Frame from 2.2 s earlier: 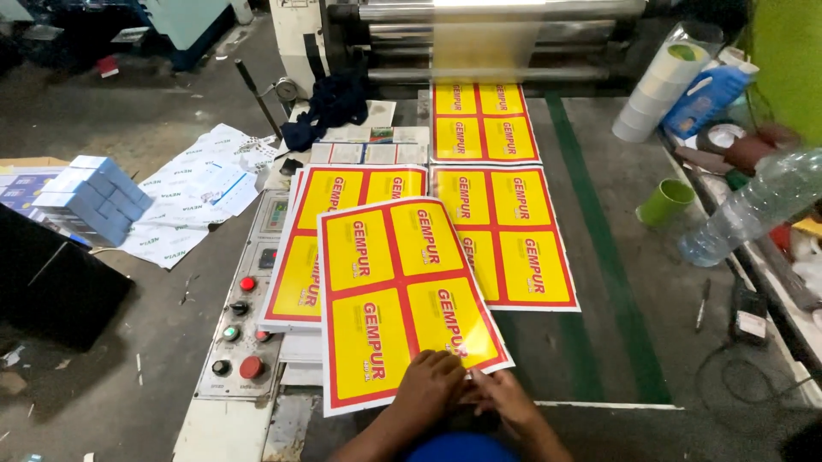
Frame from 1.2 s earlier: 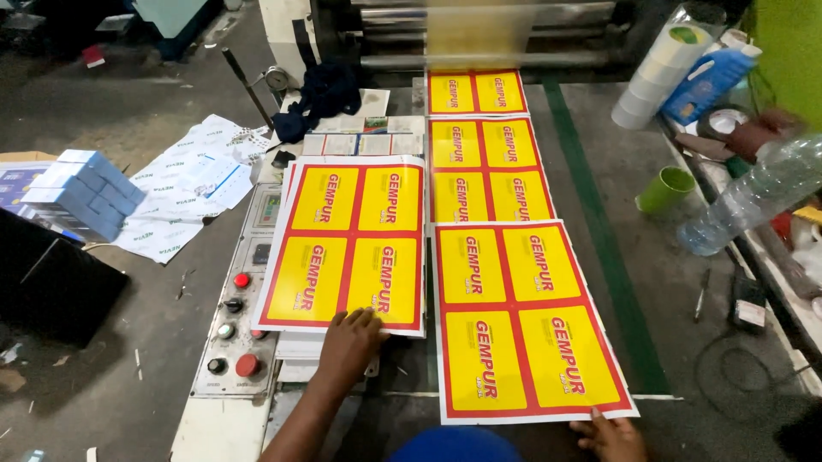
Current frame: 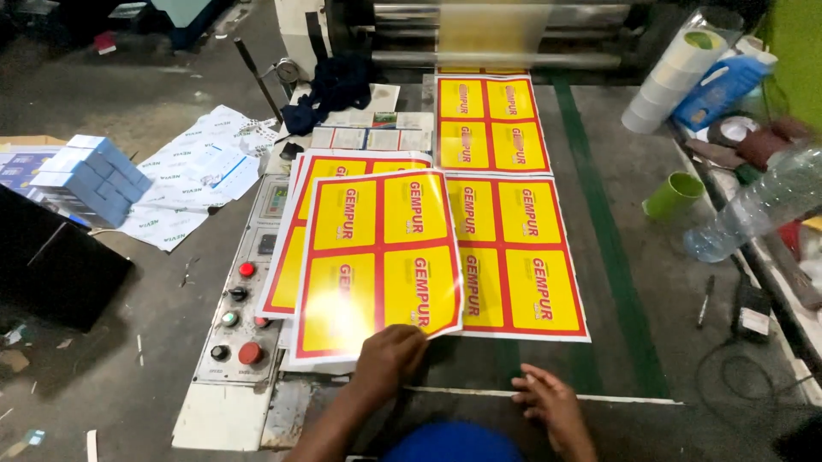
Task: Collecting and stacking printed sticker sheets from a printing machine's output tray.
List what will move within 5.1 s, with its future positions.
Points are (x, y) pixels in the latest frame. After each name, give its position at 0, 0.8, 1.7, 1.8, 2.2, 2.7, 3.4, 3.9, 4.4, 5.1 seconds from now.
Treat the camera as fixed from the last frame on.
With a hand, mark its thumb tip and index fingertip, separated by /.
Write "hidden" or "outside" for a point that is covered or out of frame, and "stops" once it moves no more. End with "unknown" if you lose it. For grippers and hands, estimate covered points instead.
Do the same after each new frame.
yellow and red GEMPUR sticker sheet: (380, 254) (506, 293) (522, 313) (518, 310) (509, 276) (489, 88) stops
yellow and red GEMPUR sticker sheet: (337, 168) (337, 168) (362, 233) (362, 232) (366, 251) (389, 273) (455, 294) (486, 303) (516, 311) (507, 184)
yellow and red GEMPUR sticker sheet: hidden hidden hidden hidden (355, 172) (355, 172) (355, 172) (355, 172) (349, 218) (361, 248)
left hand: (424, 347)/(423, 339) (400, 325)/(390, 299) (374, 304)/(372, 294) (379, 309)/(376, 299) (389, 321)/(386, 314) (444, 358)/(441, 352) (408, 325)/(404, 313) (383, 325)/(380, 315) (374, 299)/(370, 291) (394, 325)/(389, 322)
right hand: (534, 375)/(528, 369) (572, 389)/(569, 382) (599, 418)/(600, 416) (595, 415)/(593, 413) (581, 365)/(576, 367) (519, 377)/(512, 368) (543, 376)/(539, 369) unknown

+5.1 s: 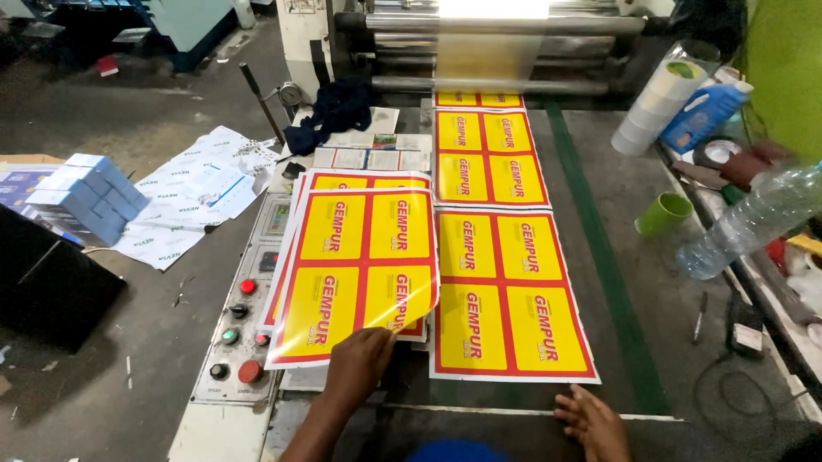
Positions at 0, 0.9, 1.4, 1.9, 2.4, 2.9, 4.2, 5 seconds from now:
yellow and red GEMPUR sticker sheet: (363, 264) (454, 308) (521, 323) (525, 330) (513, 299) (490, 143) stops
yellow and red GEMPUR sticker sheet: (360, 182) (360, 182) (360, 182) (360, 241) (364, 268) (395, 297) (526, 330) (521, 311)
yellow and red GEMPUR sticker sheet: hidden hidden hidden hidden (356, 193) (356, 193) (356, 193) (371, 247)
left hand: (393, 342)/(387, 339) (414, 346)/(410, 339) (383, 342)/(377, 333) (372, 314)/(370, 304) (389, 333)/(385, 326) (452, 380)/(449, 373) (379, 336)/(378, 331) (364, 303)/(354, 302)
right hand: (579, 387)/(570, 389) (538, 392)/(534, 391) (600, 421)/(597, 416) (602, 434)/(603, 431) (576, 385)/(570, 388) (508, 390)/(501, 379) (611, 437)/(610, 431) (583, 408)/(580, 407)

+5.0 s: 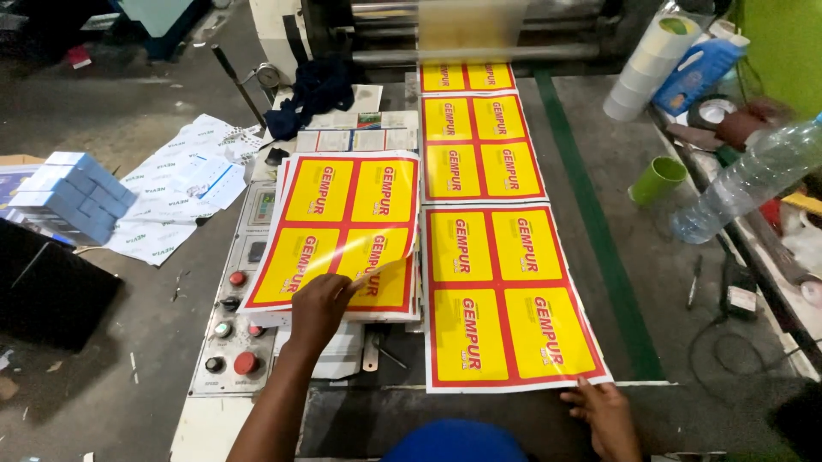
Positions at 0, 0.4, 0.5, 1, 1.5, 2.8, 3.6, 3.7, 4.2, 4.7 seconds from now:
yellow and red GEMPUR sticker sheet: (503, 286) (483, 242) stops
yellow and red GEMPUR sticker sheet: (344, 227) (327, 216) (332, 228) (378, 289) (382, 281) (499, 277) (456, 87) stops
yellow and red GEMPUR sticker sheet: hidden (321, 195) (321, 195) (321, 195) (321, 195) (341, 238) (391, 287) (400, 290) (462, 283) (519, 303)
left hand: (356, 285)/(346, 285) (362, 293)/(360, 290) (394, 315)/(392, 311) (473, 385)/(471, 367) (434, 359)/(431, 338) (355, 304)/(350, 301) (467, 364)/(461, 356) (477, 382)/(468, 362) (388, 319)/(379, 301) (370, 330)/(368, 321)
right hand: (582, 378)/(578, 377) (580, 369)/(576, 366) (561, 366)/(556, 362) (486, 369)/(475, 367) (493, 352)/(486, 349) (578, 367)/(575, 367) (488, 364)/(479, 358) (486, 360)/(477, 361) (552, 365)/(546, 361) (601, 398)/(600, 394)

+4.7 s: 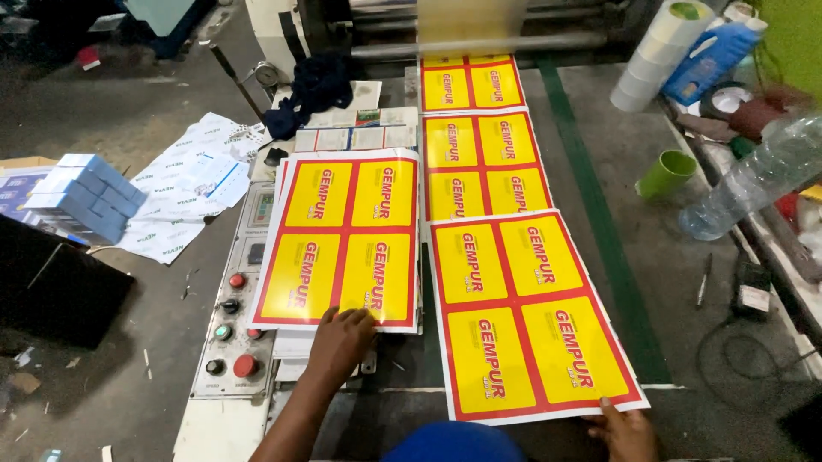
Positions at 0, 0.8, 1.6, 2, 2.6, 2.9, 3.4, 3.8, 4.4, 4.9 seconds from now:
yellow and red GEMPUR sticker sheet: (520, 305) (511, 288) (416, 118) stops
yellow and red GEMPUR sticker sheet: (345, 232) (353, 233) (404, 288) (449, 290) (517, 305) (514, 311) (486, 294) (442, 186) stops
yellow and red GEMPUR sticker sheet: hidden hidden (297, 232) (297, 232) (297, 232) (320, 241) (326, 260) (324, 289) (408, 305) (498, 302)
left hand: (372, 331)/(370, 322) (358, 303)/(356, 295) (476, 380)/(471, 370) (401, 324)/(399, 314) (373, 318)/(371, 317) (362, 299)/(357, 294) (395, 325)/(387, 327) (418, 344)/(415, 341) (432, 343)/(432, 332) (382, 325)/(376, 316)
right hand: (607, 399)/(607, 395) (574, 369)/(571, 367) (494, 362)/(485, 361) (549, 366)/(544, 359) (612, 397)/(609, 393) (609, 403)/(607, 399) (580, 374)/(578, 368) (564, 369)/(559, 365) (520, 363)/(516, 358) (593, 381)/(592, 376)

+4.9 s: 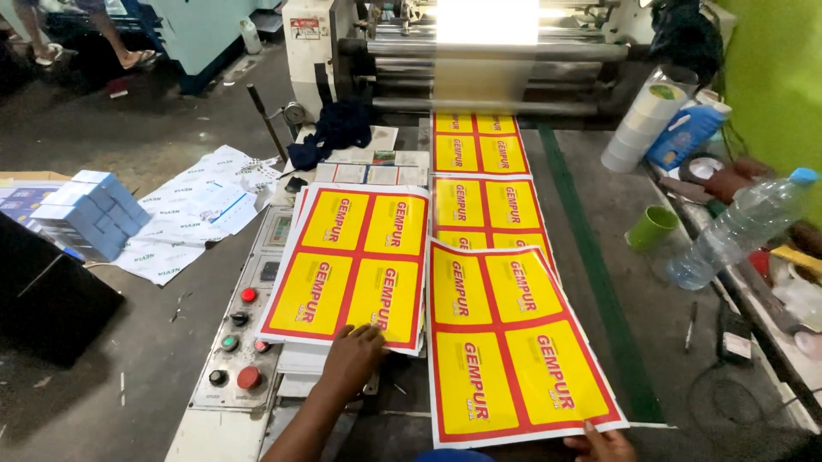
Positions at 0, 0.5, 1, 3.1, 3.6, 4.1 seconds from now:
yellow and red GEMPUR sticker sheet: (503, 329) (511, 330) (506, 327) (435, 117) stops
yellow and red GEMPUR sticker sheet: (357, 257) (358, 248) (364, 262) hidden hidden (476, 305)
left hand: (385, 350)/(380, 341) (364, 314)/(359, 311) (360, 329)/(354, 327) (384, 363)/(375, 327) (365, 330)/(365, 325) (358, 321)/(353, 315)

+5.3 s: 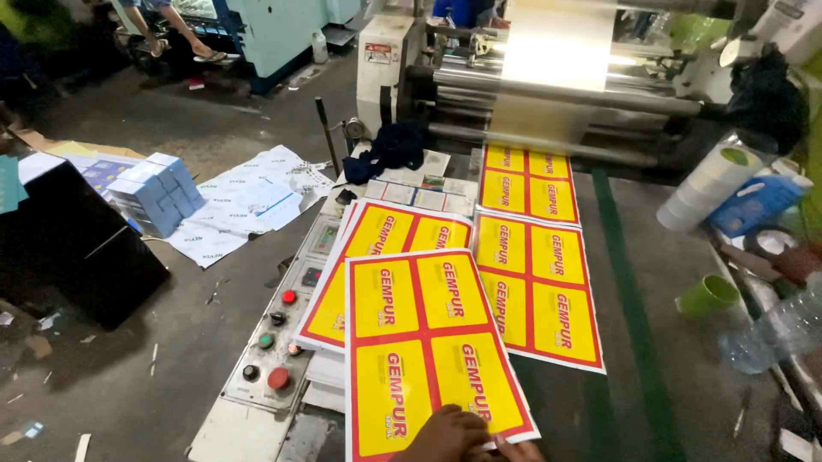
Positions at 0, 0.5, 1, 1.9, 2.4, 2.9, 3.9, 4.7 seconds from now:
yellow and red GEMPUR sticker sheet: (426, 336) (471, 348) (533, 375) (536, 305) stops
yellow and red GEMPUR sticker sheet: (383, 237) (383, 237) (383, 237) (406, 287) (447, 330) (505, 358) (538, 377) (536, 316)
yellow and red GEMPUR sticker sheet: hidden hidden hidden (412, 231) (412, 231) (412, 231) (422, 275) (420, 319)
left hand: (485, 452)/(485, 436) (412, 377)/(409, 357) (402, 375)/(401, 365) (407, 362)/(405, 355) (485, 448)/(486, 433) (415, 376)/(404, 338) (402, 347)/(398, 341) (467, 426)/(465, 417)

